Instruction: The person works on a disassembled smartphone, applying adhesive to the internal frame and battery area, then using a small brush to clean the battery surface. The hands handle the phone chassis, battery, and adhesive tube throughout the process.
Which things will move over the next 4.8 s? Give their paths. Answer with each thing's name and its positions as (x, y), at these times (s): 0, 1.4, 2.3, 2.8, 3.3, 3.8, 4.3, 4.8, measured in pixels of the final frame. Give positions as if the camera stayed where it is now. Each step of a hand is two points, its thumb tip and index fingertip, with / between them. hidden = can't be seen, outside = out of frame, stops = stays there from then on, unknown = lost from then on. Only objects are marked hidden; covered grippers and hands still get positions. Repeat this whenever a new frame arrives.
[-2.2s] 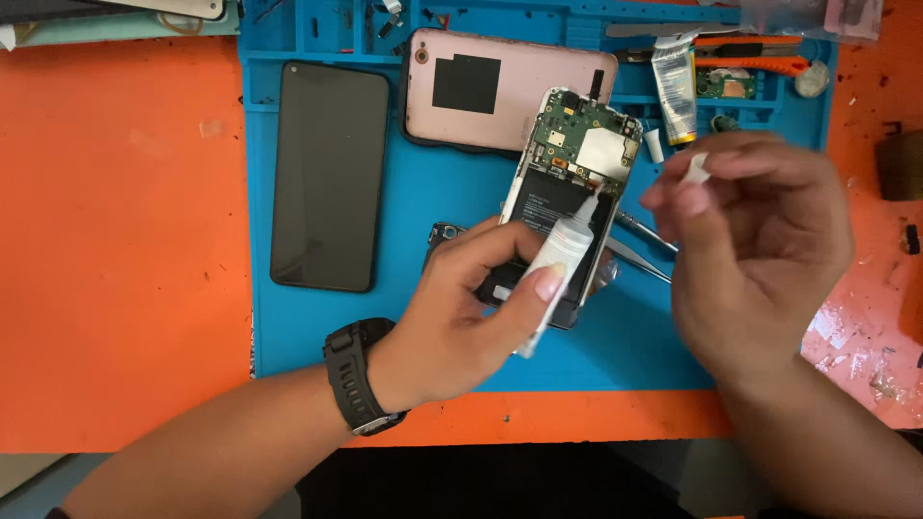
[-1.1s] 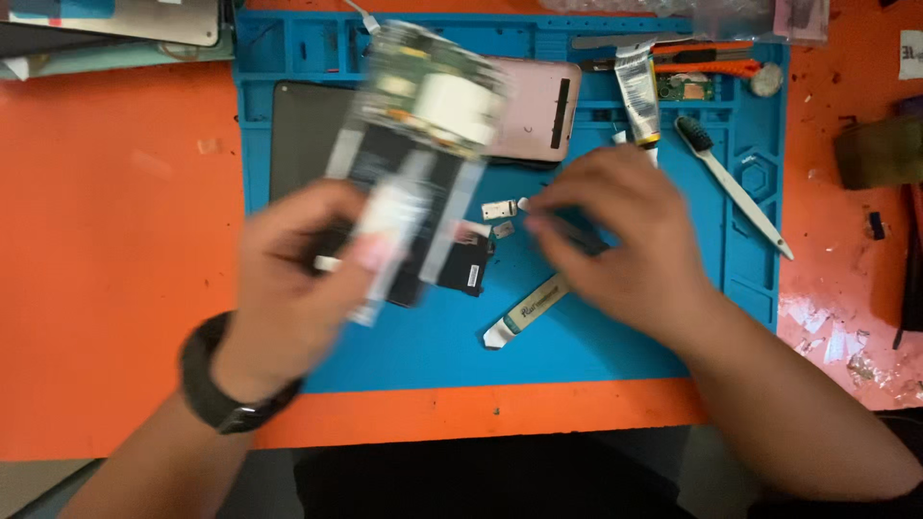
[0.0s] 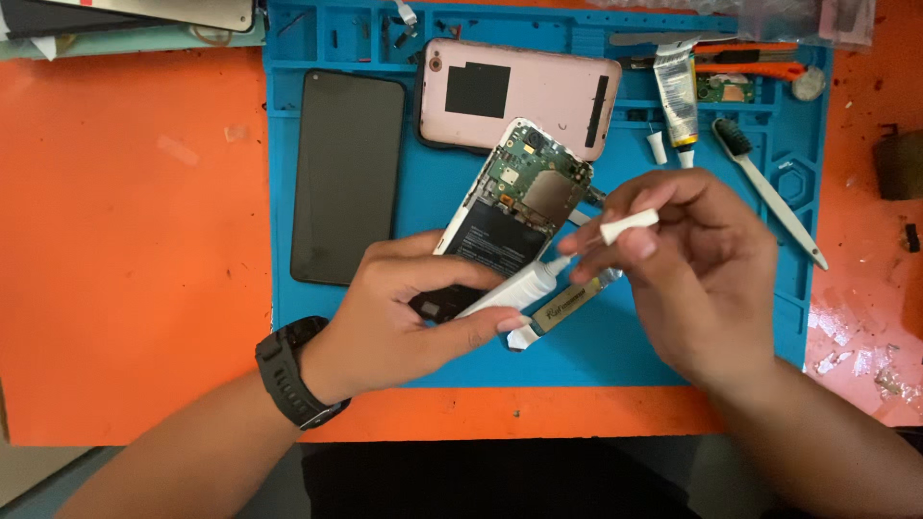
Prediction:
open smartphone chassis with battery: (502, 228) (506, 237) (484, 199) (464, 196) (470, 199) (461, 188) (485, 236) (561, 237)
small white adhesive tube: (511, 294) (511, 296) (732, 138) (707, 176) (679, 216) (679, 216) hidden hidden
white adhesive tube cap: (629, 226) (616, 241) hidden hidden hidden hidden hidden hidden
tiny white phone part: hidden hidden (560, 246) hidden hidden hidden (585, 234) (595, 241)
left hand: (510, 330)/(515, 289) (514, 329)/(517, 300) (469, 256)/(403, 124) (463, 257)/(430, 179) (471, 261)/(437, 174) (464, 249)/(439, 174) (487, 280)/(459, 217) (575, 276)/(538, 213)
right hand: (629, 242)/(630, 223) (614, 255)/(625, 227) (689, 139)/(711, 105) (565, 264)/(562, 253) (556, 248)/(571, 238) (571, 278)/(564, 241) (593, 241)/(591, 225) (596, 252)/(644, 207)

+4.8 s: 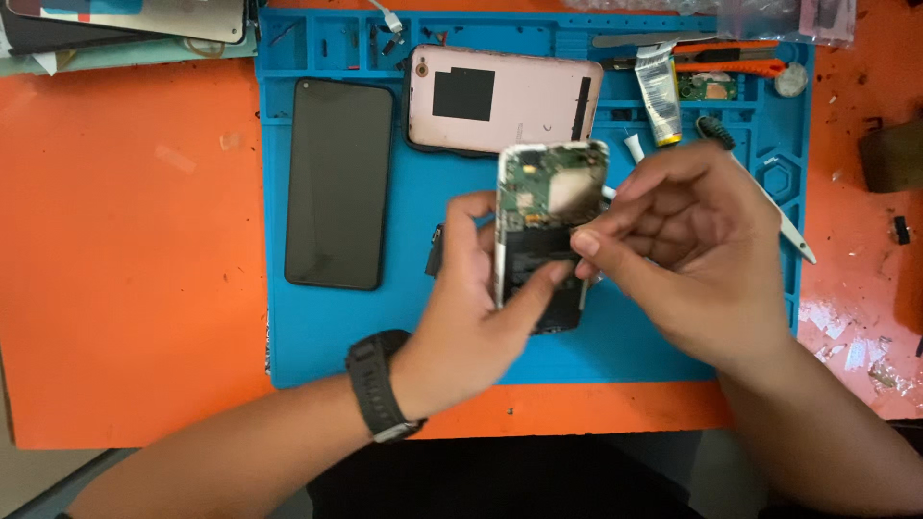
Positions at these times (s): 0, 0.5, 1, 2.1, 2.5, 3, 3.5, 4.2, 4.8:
open smartphone chassis with battery: (547, 235) (556, 242) (561, 243) (572, 262) (569, 262) (570, 276) (565, 280) (545, 269) (545, 268)
tiny white phone part: (575, 236) (551, 244) hidden hidden hidden hidden hidden (519, 252) (520, 252)
left hand: (560, 272)/(525, 212) (569, 278)/(540, 224) (571, 279)/(548, 227) (574, 298)/(550, 235) (572, 299)/(547, 233) (574, 307)/(551, 245) (572, 309)/(548, 247) (553, 296)/(531, 242) (555, 298)/(531, 238)
right hand: (581, 248)/(625, 203) (566, 261)/(622, 219) (560, 256)/(606, 235) (563, 271)/(585, 207) (571, 271)/(583, 212) (562, 276)/(579, 212) (564, 275)/(578, 207) (551, 270)/(540, 252) (550, 273)/(540, 251)

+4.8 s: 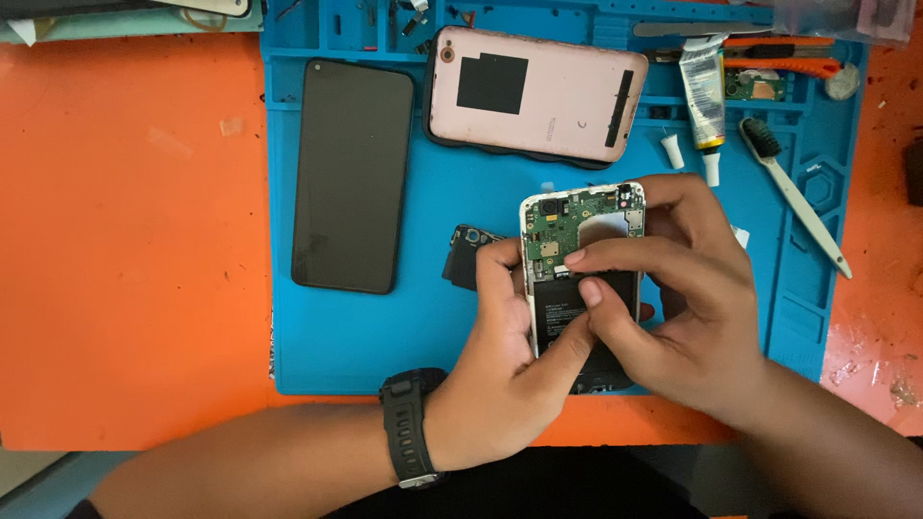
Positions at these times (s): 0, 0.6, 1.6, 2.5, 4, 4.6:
open smartphone chassis with battery: (583, 284) (579, 282) (600, 294) (602, 294) (590, 290) (590, 290)
left hand: (597, 320)/(567, 249) (590, 320)/(559, 253) (608, 339)/(579, 267) (606, 337)/(576, 273) (600, 338)/(569, 258) (597, 335)/(569, 267)
right hand: (586, 288)/(576, 265) (596, 279)/(567, 279) (584, 300)/(591, 238) (585, 298)/(598, 241) (616, 301)/(592, 293) (611, 305)/(579, 294)

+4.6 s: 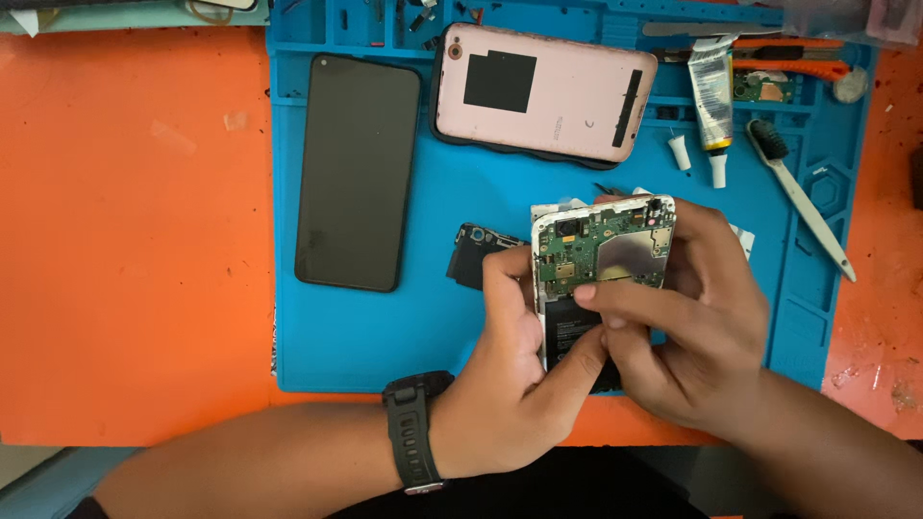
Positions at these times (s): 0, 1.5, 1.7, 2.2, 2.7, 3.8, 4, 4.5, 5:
open smartphone chassis with battery: (598, 291) (601, 297) (603, 297) (605, 298) (605, 298) (601, 298) (601, 297) (601, 262) (601, 268)
left hand: (606, 337)/(577, 268) (603, 341)/(578, 273) (604, 343)/(577, 273) (605, 344)/(576, 271) (604, 345)/(576, 270) (604, 343)/(576, 271) (609, 343)/(581, 270) (567, 267)/(606, 198) (565, 273)/(598, 204)
right hand: (618, 307)/(587, 295) (617, 325)/(590, 309) (620, 316)/(587, 311) (613, 319)/(588, 312) (613, 319)/(594, 313) (619, 317)/(591, 308) (622, 317)/(645, 301) (635, 301)/(666, 203) (629, 310)/(666, 213)

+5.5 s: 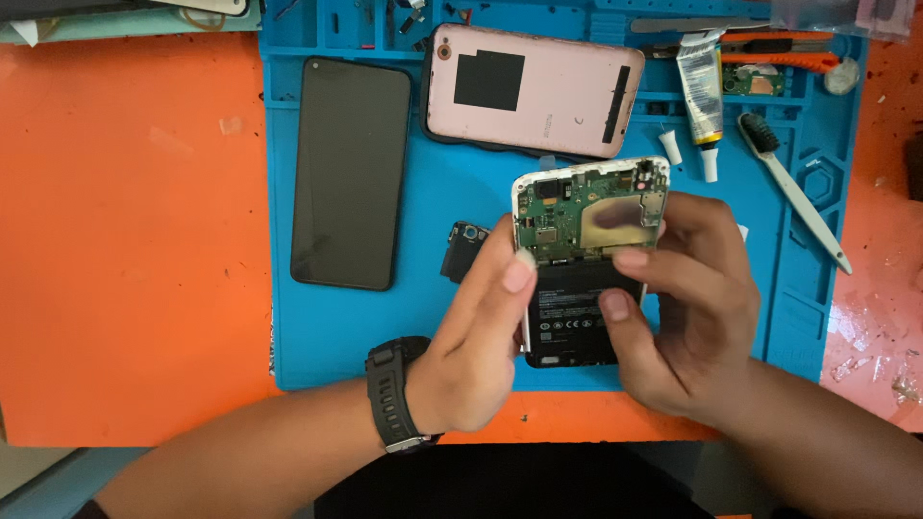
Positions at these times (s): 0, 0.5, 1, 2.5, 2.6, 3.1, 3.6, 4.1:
open smartphone chassis with battery: (584, 262) (571, 253) (572, 256) (570, 261) (553, 241) (575, 185) (567, 222) (560, 238)
left hand: (523, 262)/(585, 206) (482, 256)/(571, 198) (490, 271)/(582, 202) (480, 290)/(566, 215) (460, 281)/(546, 196) (507, 259)/(497, 151) (542, 289)/(540, 158) (556, 295)/(541, 173)
right hand: (620, 300)/(631, 265) (603, 275)/(562, 245) (604, 279)/(564, 250) (609, 305)/(661, 258) (583, 333)/(681, 234) (582, 278)/(661, 148) (608, 295)/(659, 155) (598, 301)/(623, 193)

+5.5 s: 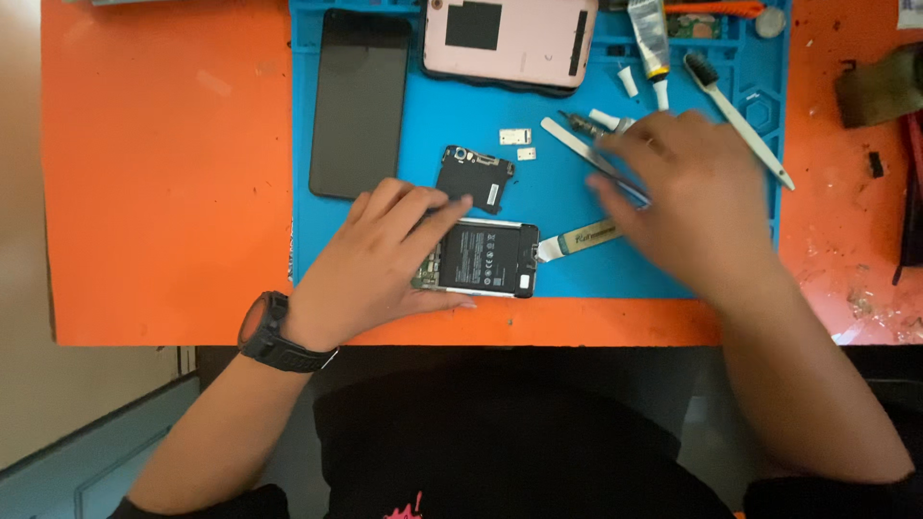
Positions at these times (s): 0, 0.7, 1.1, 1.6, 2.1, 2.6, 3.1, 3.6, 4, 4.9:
open smartphone chassis with battery: (464, 258) (469, 242) stops
precision screwdriver with blue cap: (613, 147) (629, 143) (767, 134) (572, 174) (554, 183) (559, 180) (547, 175) (555, 175) (553, 172) (601, 137)
metal tweezers: (591, 157) (595, 155) (558, 125) stops
left hand: (469, 315)/(462, 213) (493, 287)/(502, 240) (489, 282)/(492, 233) (486, 274)/(494, 228) (487, 276)/(491, 231) (488, 273)/(491, 232) (486, 274)/(492, 230) (487, 276)/(491, 231) (484, 276)/(490, 235) (510, 268)/(501, 213)
right hand: (593, 187)/(602, 145) (640, 161)/(647, 150) (802, 124)/(794, 107) (579, 191)/(618, 155) (568, 208)/(568, 171) (545, 201)/(583, 159) (533, 218)/(569, 159) (580, 183)/(576, 157) (567, 195)/(580, 150) (580, 164)/(645, 90)

